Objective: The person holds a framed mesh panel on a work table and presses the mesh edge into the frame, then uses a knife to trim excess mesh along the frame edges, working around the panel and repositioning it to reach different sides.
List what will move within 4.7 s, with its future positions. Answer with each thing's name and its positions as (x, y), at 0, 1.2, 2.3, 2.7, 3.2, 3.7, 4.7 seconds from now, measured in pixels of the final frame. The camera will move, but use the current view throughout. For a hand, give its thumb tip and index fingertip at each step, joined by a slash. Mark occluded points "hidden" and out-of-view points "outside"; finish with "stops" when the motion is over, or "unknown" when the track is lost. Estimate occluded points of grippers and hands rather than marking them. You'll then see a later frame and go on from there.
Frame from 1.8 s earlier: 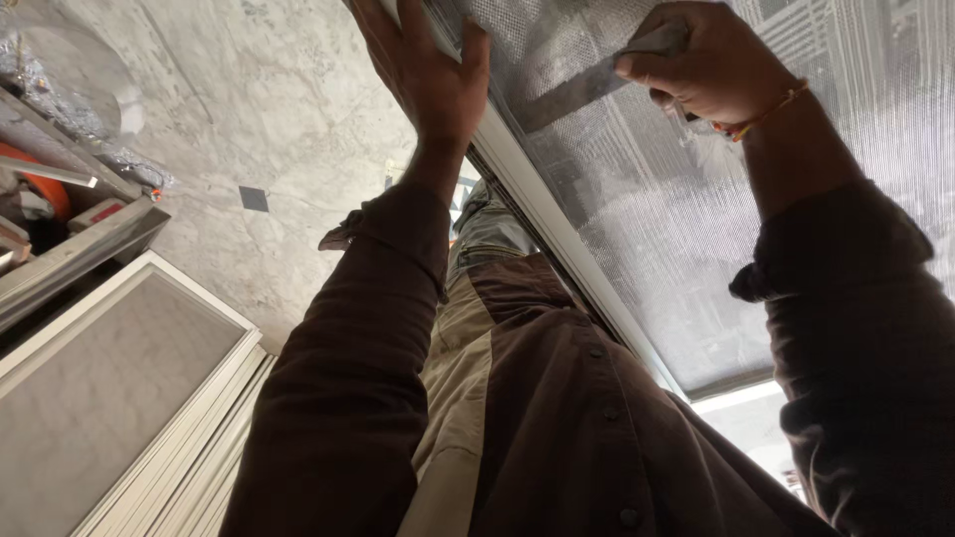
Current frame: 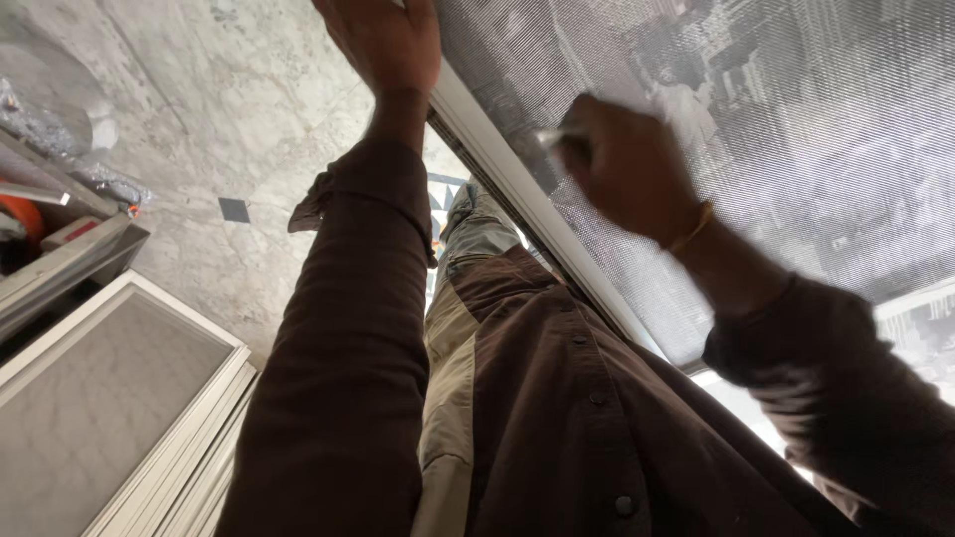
knife with a flat metal blade and dark handle: (555, 139) (576, 176) (597, 138) (594, 141) (577, 104) (597, 139) (672, 202)
right hand: (553, 134)/(568, 126) (588, 176)/(603, 174) (623, 139)/(629, 138) (615, 135)/(620, 137) (601, 96)/(610, 96) (615, 135)/(620, 136) (696, 201)/(699, 199)

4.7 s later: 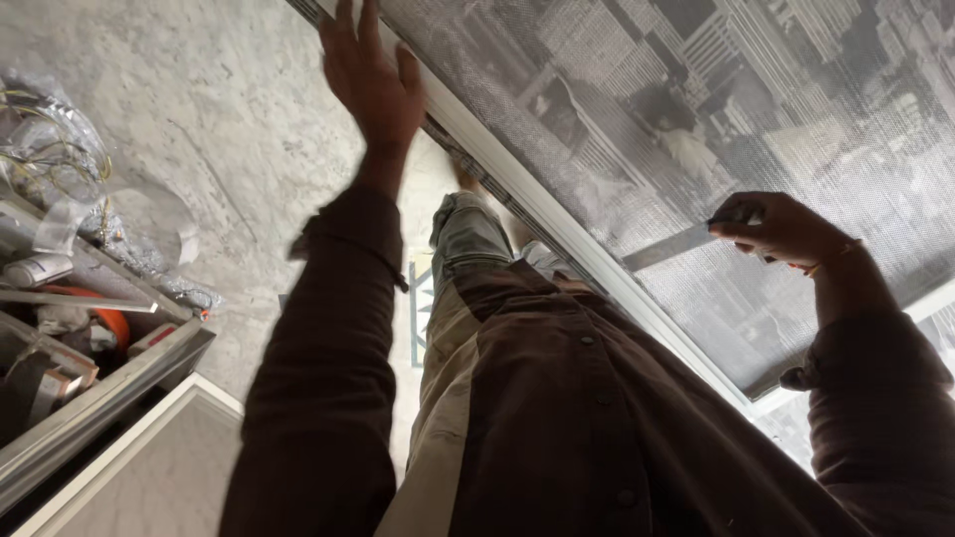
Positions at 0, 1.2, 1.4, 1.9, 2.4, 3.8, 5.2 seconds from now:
knife with a flat metal blade and dark handle: (692, 237) (506, 104) (504, 104) (451, 105) (508, 98) (484, 137) (530, 154)
left hand: (402, 46)/outside (428, 178)/(411, 104) (424, 186)/(410, 109) (421, 189)/(416, 115) (444, 203)/(430, 139) (453, 198)/(437, 145) (477, 202)/(468, 169)
right hand: (714, 232)/(717, 231) (521, 93)/(529, 94) (517, 94)/(525, 96) (442, 97)/(464, 96) (520, 86)/(530, 89) (489, 128)/(509, 129) (533, 146)/(542, 149)

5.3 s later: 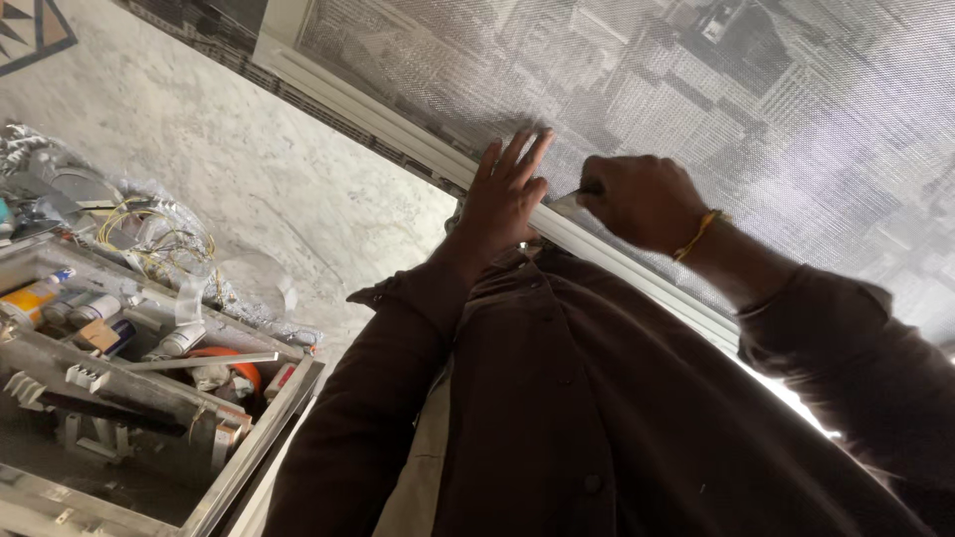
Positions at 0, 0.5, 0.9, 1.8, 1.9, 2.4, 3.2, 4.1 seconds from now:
knife with a flat metal blade and dark handle: (575, 198) (612, 189) (637, 207) (607, 113) (554, 80) (489, 96) (481, 96) (486, 118)
left hand: (540, 215)/(529, 199) (560, 218)/(548, 213) (569, 211)/(553, 217) (402, 118)/(394, 84) (393, 104)/(396, 94) (422, 126)/(417, 127) (449, 200)/(424, 150) (462, 202)/(436, 160)
right hand: (581, 185)/(595, 179) (615, 187)/(623, 185) (639, 205)/(647, 199) (639, 98)/(643, 106) (578, 64)/(585, 74) (501, 74)/(516, 80) (491, 76)/(507, 82) (489, 106)/(501, 113)

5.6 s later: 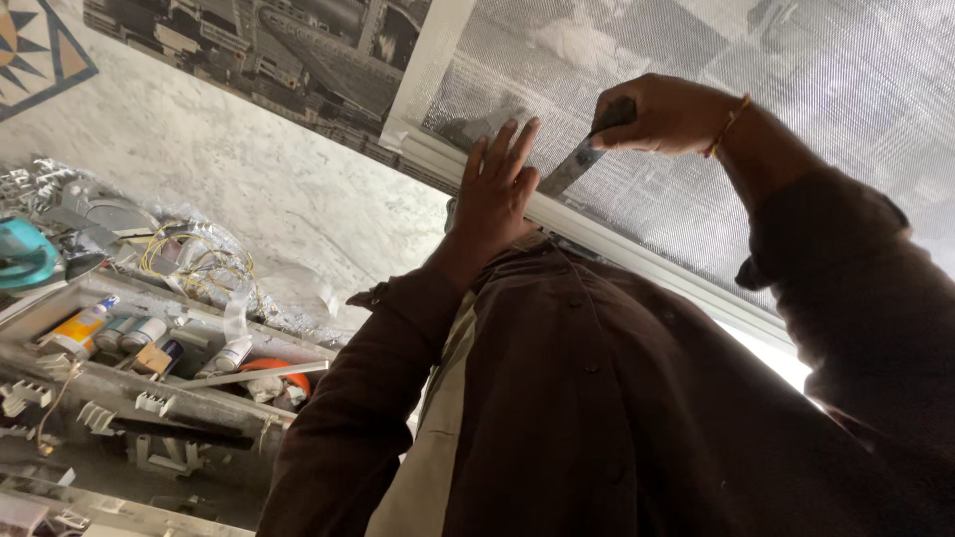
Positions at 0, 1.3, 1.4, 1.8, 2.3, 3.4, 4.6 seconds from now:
knife with a flat metal blade and dark handle: (583, 155) (612, 157) (607, 136) (529, 85) (520, 101) (539, 137) (587, 336)
left hand: (535, 192)/(523, 186) (545, 214)/(527, 170) (526, 211)/(509, 155) (468, 180)/(461, 132) (482, 176)/(468, 146) (456, 138)/(441, 155) (380, 59)/(384, 3)
right hand: (590, 151)/(597, 148) (629, 148)/(636, 140) (624, 127)/(632, 124) (549, 71)/(559, 71) (532, 91)/(545, 92) (564, 136)/(568, 134) (596, 348)/(584, 348)

